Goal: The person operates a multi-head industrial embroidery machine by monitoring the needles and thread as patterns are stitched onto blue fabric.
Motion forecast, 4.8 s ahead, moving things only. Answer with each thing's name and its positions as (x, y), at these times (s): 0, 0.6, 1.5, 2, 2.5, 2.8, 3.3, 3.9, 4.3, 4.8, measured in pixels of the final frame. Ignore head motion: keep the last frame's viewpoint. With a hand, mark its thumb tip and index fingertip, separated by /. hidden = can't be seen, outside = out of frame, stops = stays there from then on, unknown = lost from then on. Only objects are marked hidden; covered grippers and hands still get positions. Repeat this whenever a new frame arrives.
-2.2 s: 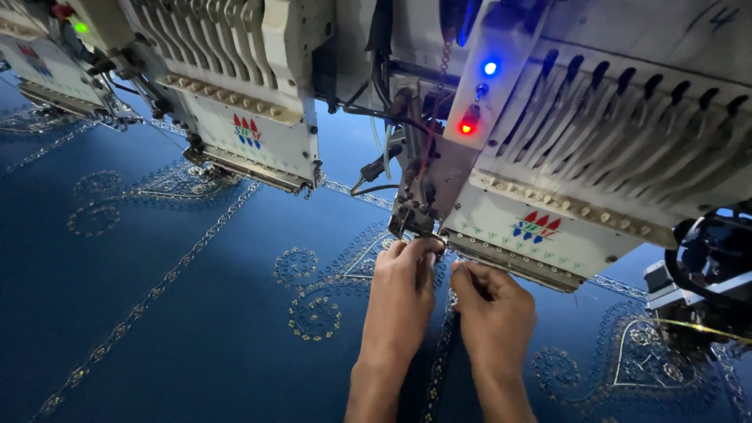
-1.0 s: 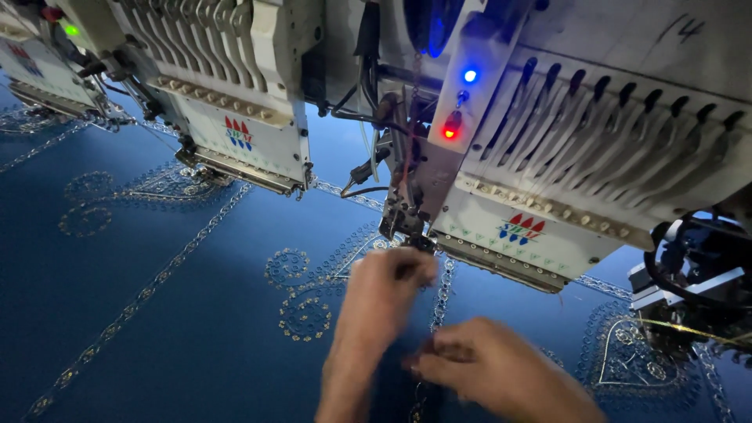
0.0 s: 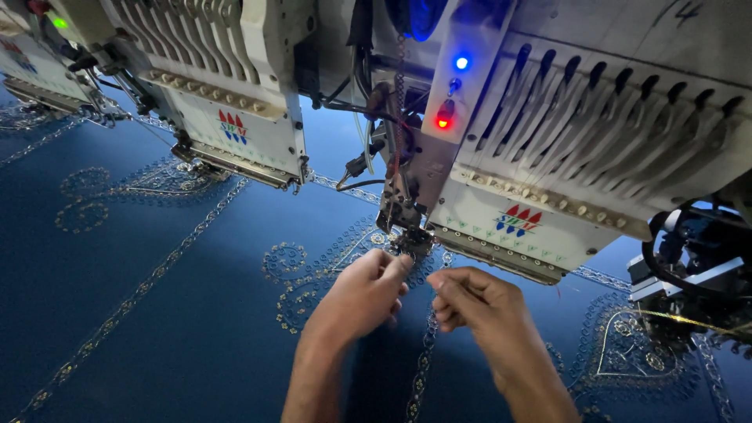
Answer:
thin embroidery thread: (421, 274) (429, 274) (427, 272) (432, 270) (443, 253) (439, 256) (433, 257) (441, 249) stops
left hand: (409, 256)/(409, 283) (421, 266)/(414, 283) (409, 274)/(419, 273) (413, 240)/(413, 251) (413, 250)/(422, 240) (423, 258)/(422, 258) (426, 255)/(428, 255) (418, 250)/(426, 237) (419, 258)/(427, 230) (419, 258)/(426, 231)
right hand: (440, 284)/(426, 280) (441, 283)/(429, 281) (434, 281)/(426, 280) (438, 273)/(427, 276) (445, 258)/(448, 256) (447, 257)/(446, 254) (440, 263)/(434, 257) (442, 259)/(439, 263) stops

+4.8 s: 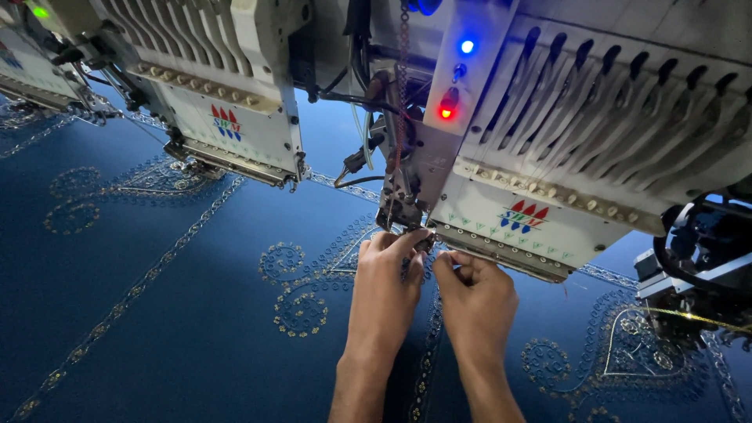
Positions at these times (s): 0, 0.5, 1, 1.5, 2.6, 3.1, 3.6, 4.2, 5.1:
thin embroidery thread: (439, 249) (438, 250) (439, 249) (440, 249) (440, 245) (440, 245) (441, 244) (388, 241) hidden
left hand: (419, 256)/(426, 228) (418, 257)/(425, 228) (418, 256)/(424, 228) (418, 256)/(425, 228) (425, 258)/(429, 241) (423, 257)/(432, 234) (431, 244)/(437, 233) (337, 234)/(337, 241) (282, 238)/(300, 236)
right hand: (440, 254)/(439, 262) (437, 258)/(436, 261) (440, 256)/(440, 257) (439, 257)/(440, 259) (442, 253)/(441, 259) (442, 252)/(440, 267) (448, 248)/(446, 253) (451, 272)/(447, 253) (435, 278)/(436, 248)

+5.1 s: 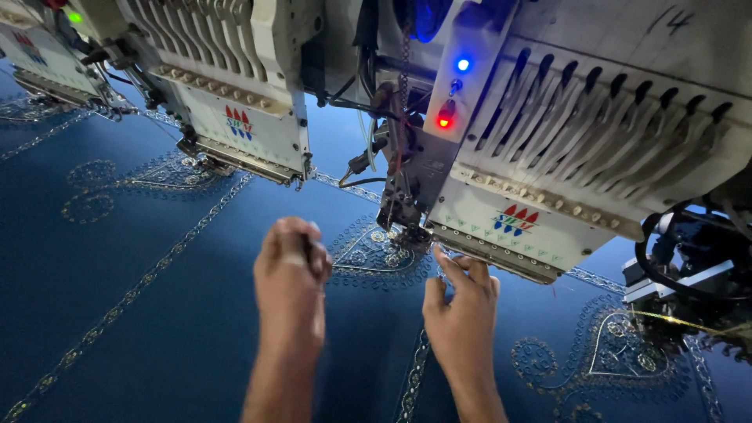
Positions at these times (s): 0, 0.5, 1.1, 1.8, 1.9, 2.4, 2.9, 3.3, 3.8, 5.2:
thin embroidery thread: hidden hidden hidden (415, 257) (414, 256) (407, 246) (426, 276) (431, 270) (433, 248) hidden
left hand: (293, 235)/(310, 233) (339, 251)/(339, 280) (340, 236)/(361, 238) (386, 261)/(377, 287) (387, 264)/(380, 286) (369, 244)/(378, 269) (406, 300)/(385, 318) (403, 280)/(391, 299) (415, 269)/(406, 294) unknown
right hand: (434, 277)/(436, 249) (411, 273)/(411, 244) (397, 303)/(378, 295) (438, 283)/(436, 255) (446, 278)/(437, 254) (450, 269)/(441, 248) (444, 268)/(435, 262) (461, 252)/(454, 273) (463, 248)/(450, 245) unknown

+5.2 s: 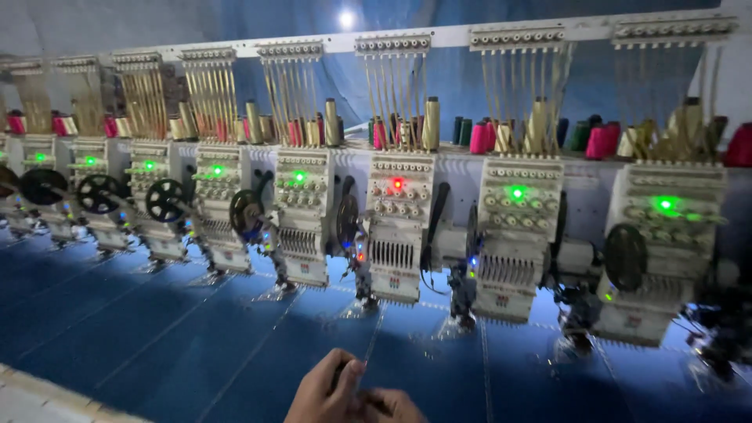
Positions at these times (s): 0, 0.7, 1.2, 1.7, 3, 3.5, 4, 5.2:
left hand: (360, 357)/(357, 379) outside outside unknown
right hand: (352, 401)/(345, 407) outside outside outside unknown

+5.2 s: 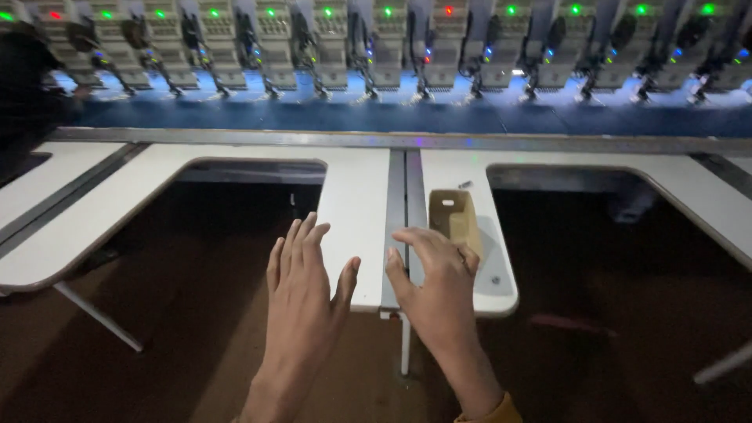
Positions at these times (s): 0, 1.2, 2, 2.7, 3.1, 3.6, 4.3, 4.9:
left hand: (352, 262)/(331, 231) (355, 297)/(350, 248) (371, 297)/(352, 247) (358, 297)/(344, 249) (346, 315)/(344, 269) (367, 331)/(364, 297) (383, 323)/(377, 289) (444, 262)/(433, 232)
right hand: (389, 254)/(392, 238) (415, 304)/(416, 280) (412, 310)/(412, 287) (414, 312)/(417, 290) (407, 329)/(416, 290) (405, 347)/(411, 315) (420, 330)/(430, 304) (513, 282)/(515, 262)

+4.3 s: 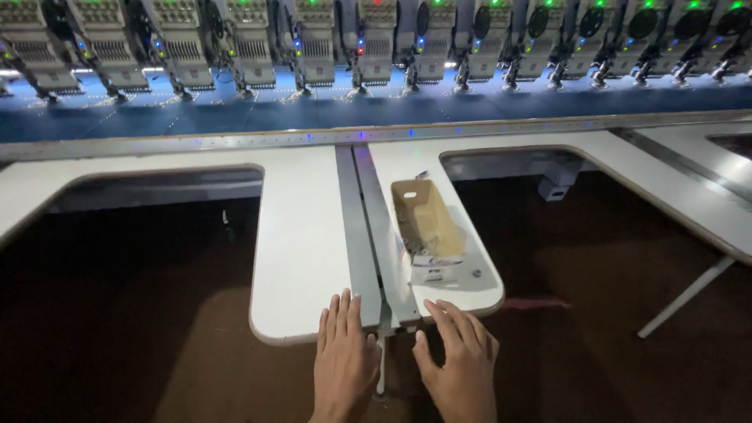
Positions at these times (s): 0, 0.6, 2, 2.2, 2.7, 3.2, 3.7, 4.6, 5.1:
left hand: (370, 338)/(357, 298) (434, 253)/(415, 220) (504, 119)/(501, 118) (494, 109)/(490, 118) (472, 140)/(470, 133) (486, 184)/(468, 172) (489, 136)/(485, 126) (368, 124)/(364, 134) (348, 136)/(347, 140)
right hand: (421, 337)/(427, 304) (512, 262)/(510, 239) (540, 119)/(534, 115) (538, 110)/(532, 110) (505, 143)/(504, 142) (505, 183)/(507, 173) (512, 139)/(507, 134) (385, 138)/(382, 135) (373, 141)/(372, 139)

